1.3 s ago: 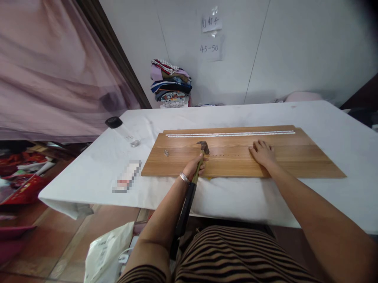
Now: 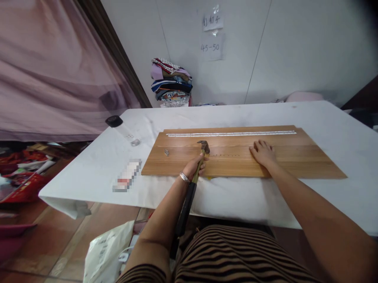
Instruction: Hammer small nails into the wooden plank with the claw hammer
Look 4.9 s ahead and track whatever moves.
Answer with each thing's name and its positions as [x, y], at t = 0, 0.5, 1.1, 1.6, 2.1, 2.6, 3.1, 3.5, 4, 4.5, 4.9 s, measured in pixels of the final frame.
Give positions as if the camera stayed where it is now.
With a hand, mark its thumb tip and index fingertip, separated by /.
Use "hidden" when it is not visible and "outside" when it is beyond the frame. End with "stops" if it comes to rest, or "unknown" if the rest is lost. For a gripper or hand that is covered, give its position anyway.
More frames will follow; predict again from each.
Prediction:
claw hammer with yellow and black handle: [193, 184] [193, 184] [193, 184] [193, 184] [193, 184] [193, 184] [192, 183] [200, 164] [234, 179] [237, 186] [235, 179]
left hand: [202, 152]/[207, 160] [202, 152]/[207, 160] [204, 151]/[207, 160] [203, 151]/[207, 159] [202, 152]/[207, 160] [203, 151]/[207, 160] [203, 150]/[206, 158] [197, 125]/[199, 137] [222, 145]/[222, 154] [199, 157]/[196, 150] [199, 157]/[197, 151]
right hand: [251, 147]/[251, 146] [251, 147]/[252, 146] [251, 147]/[252, 146] [251, 147]/[252, 146] [251, 147]/[252, 146] [251, 147]/[252, 147] [251, 147]/[252, 147] [249, 144]/[246, 142] [215, 162]/[223, 163] [213, 164]/[222, 163] [215, 153]/[218, 160]

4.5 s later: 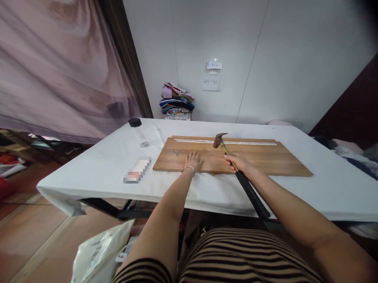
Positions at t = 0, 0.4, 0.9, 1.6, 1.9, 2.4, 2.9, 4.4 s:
claw hammer with yellow and black handle: [239, 173] [236, 170] [232, 172] [234, 167] [233, 169] stops
right hand: [220, 155]/[226, 157] [220, 150]/[223, 155] [214, 156]/[217, 158] stops

